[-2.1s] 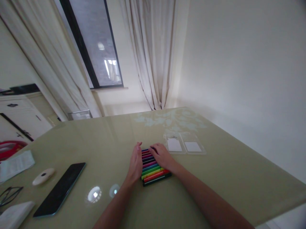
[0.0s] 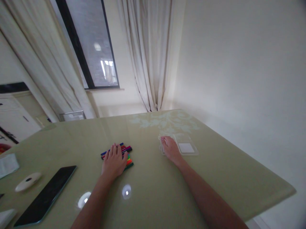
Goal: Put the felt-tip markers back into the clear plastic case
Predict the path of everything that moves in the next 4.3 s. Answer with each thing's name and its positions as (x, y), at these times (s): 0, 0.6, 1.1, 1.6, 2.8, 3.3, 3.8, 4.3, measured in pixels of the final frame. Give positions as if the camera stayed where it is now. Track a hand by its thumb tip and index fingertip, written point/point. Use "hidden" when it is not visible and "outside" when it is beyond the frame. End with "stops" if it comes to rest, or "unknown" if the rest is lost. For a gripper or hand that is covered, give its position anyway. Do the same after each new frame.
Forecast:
clear plastic marker case: (179, 145) (169, 147) (158, 151) (161, 155) (161, 155) (165, 158) stops
dark green marker: (123, 169) (132, 169) (141, 168) (151, 153) (152, 153) (154, 155) (151, 159) (151, 159)
orange marker: (128, 163) (123, 165) (114, 168) stops
yellow marker: (129, 160) (124, 161) (114, 165) stops
magenta marker: (126, 149) (119, 152) stops
left hand: (126, 154)/(119, 146) (134, 164)/(131, 166) (139, 149)/(138, 151) (147, 158)/(145, 153) (152, 168)/(151, 158) (155, 176)/(149, 151) (156, 178)/(153, 158) (156, 179)/(154, 158)
right hand: (162, 138)/(160, 139) (152, 147)/(152, 153) (144, 150)/(142, 157) (149, 148)/(148, 147) (150, 147)/(152, 148) (150, 148)/(152, 148) (149, 153)/(151, 150) (149, 153)/(150, 149)

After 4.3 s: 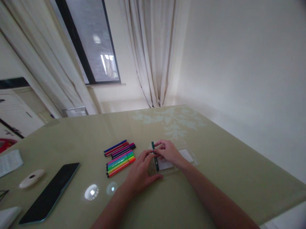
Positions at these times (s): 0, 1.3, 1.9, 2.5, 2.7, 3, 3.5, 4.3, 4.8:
orange marker: (121, 168) (121, 168) (136, 163) (152, 158) (162, 152) (160, 156) (159, 156) (160, 154) (160, 154)
yellow marker: (121, 165) (121, 165) (121, 165) (121, 165) (121, 165) (121, 165) (121, 165) (143, 159) (157, 154)
left hand: (160, 176)/(158, 156) (148, 159)/(148, 157) (142, 156)/(144, 155) (144, 148)/(143, 146) (158, 166)/(155, 155) (159, 174)/(160, 158) (160, 174)/(162, 164) (144, 155)/(144, 154) (148, 152)/(147, 147)
right hand: (153, 151)/(154, 146) (156, 153)/(156, 153) (156, 144)/(157, 146) (149, 154)/(149, 154) (157, 147)/(158, 146) (156, 152)/(157, 150) (155, 154)/(157, 150) (153, 145)/(155, 148) (153, 147)/(153, 152)

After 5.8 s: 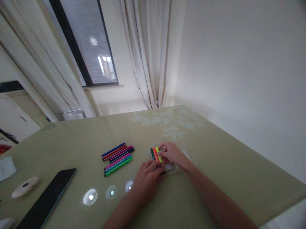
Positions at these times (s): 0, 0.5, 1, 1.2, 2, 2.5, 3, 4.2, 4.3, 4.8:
clear plastic marker case: (172, 159) (173, 159) (173, 159) (173, 159) (171, 159) (172, 159) (171, 159) (165, 161) stops
bright green marker: (118, 167) (123, 167) (140, 168) (152, 166) (164, 159) (164, 159) (156, 161) stops
light blue marker: (118, 165) (118, 165) (118, 165) (118, 165) (118, 165) (118, 165) (116, 165) (161, 153) (162, 154) (157, 159)
left hand: (162, 175)/(167, 169) (135, 160)/(136, 160) (142, 153)/(142, 151) (145, 153)/(143, 151) (159, 176)/(165, 162) (161, 176)/(166, 162) (128, 158)/(129, 155) (156, 167)/(153, 152) (160, 175)/(157, 157) (161, 177)/(158, 159)
right hand: (158, 154)/(158, 151) (159, 147)/(158, 147) (148, 156)/(148, 155) (146, 164)/(145, 162) (160, 154)/(160, 150) (160, 155)/(159, 149) (158, 154)/(158, 149) (158, 149)/(156, 146) (159, 150)/(158, 148) (156, 157)/(154, 153)

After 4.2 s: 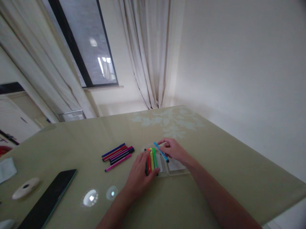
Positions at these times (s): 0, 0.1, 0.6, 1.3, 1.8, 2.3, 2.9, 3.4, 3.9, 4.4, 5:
light blue marker: (162, 153) (162, 154) (157, 159) stops
pink marker: (119, 163) (119, 163) (119, 163) (119, 163) (127, 163) (139, 163) (162, 155) (161, 158) (162, 163) stops
black marker: (122, 158) (122, 158) (122, 158) (122, 158) (122, 158) (122, 158) (122, 158) (122, 158) (114, 162) (141, 155) (160, 152)
left hand: (157, 168)/(153, 152) (161, 176)/(157, 157) (162, 177)/(158, 160) (162, 176)/(162, 165) (131, 156)/(131, 157) (136, 149)/(137, 146) (158, 171)/(159, 158) (161, 175)/(164, 167) (136, 156)/(138, 152) (141, 152)/(143, 153) (159, 170)/(157, 161)
right hand: (158, 149)/(156, 147) (160, 150)/(158, 148) (156, 157)/(155, 153) (157, 157)/(156, 152) (158, 150)/(156, 151) (150, 150)/(150, 156) (158, 152)/(160, 151) (159, 158)/(160, 156) (160, 153)/(161, 155) (152, 150)/(151, 153) (158, 141)/(157, 141)

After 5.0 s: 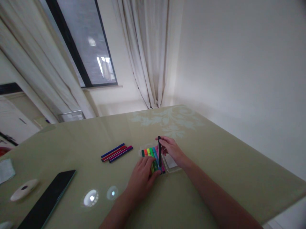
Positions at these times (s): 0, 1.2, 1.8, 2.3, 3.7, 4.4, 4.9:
black marker: (160, 152) (159, 159) (158, 163) stops
dark purple marker: (121, 155) (121, 155) (127, 153) (148, 150) (161, 159) (159, 156) (159, 156)
magenta marker: (120, 153) (120, 153) (120, 153) (120, 153) (120, 153) (140, 150) (141, 152)
left hand: (159, 169)/(157, 161) (161, 175)/(163, 165) (125, 155)/(124, 155) (148, 155)/(150, 156) (141, 157)/(143, 152) (139, 154)/(140, 155) (141, 155)/(142, 155)
right hand: (158, 140)/(156, 141) (157, 152)/(158, 153) (158, 147)/(159, 151) (148, 150)/(149, 153) (160, 149)/(160, 151) (154, 152)/(154, 151) (152, 157)/(150, 155)

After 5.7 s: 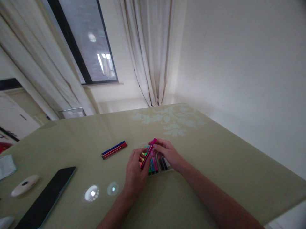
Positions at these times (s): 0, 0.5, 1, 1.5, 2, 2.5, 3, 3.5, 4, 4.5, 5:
clear plastic marker case: (156, 158) (156, 158) (156, 157) (155, 158) (155, 157) (155, 158) (156, 158) (155, 157) (151, 158) stops
magenta marker: (149, 153) (166, 147) (163, 155) stops
reddish-brown marker: (115, 151) (115, 151) (115, 151) (115, 151) (115, 151) (124, 149) (146, 153) (167, 146) (162, 154) stops
left hand: (149, 156)/(148, 150) (163, 172)/(164, 157) (160, 170)/(165, 161) (157, 171)/(166, 161) (153, 162)/(156, 154) (120, 151)/(120, 151) (146, 154)/(148, 149) (164, 175)/(165, 158) (156, 169)/(163, 159) (155, 169)/(164, 159) (120, 150)/(119, 145)
right hand: (152, 145)/(150, 145) (163, 139)/(161, 140) (161, 147)/(160, 146) (162, 150)/(161, 149) (163, 148)/(162, 149) (162, 144)/(161, 147) (149, 148)/(149, 153) (163, 138)/(164, 143) (161, 149)/(159, 148) (161, 150)/(159, 152) (160, 146)/(160, 149)

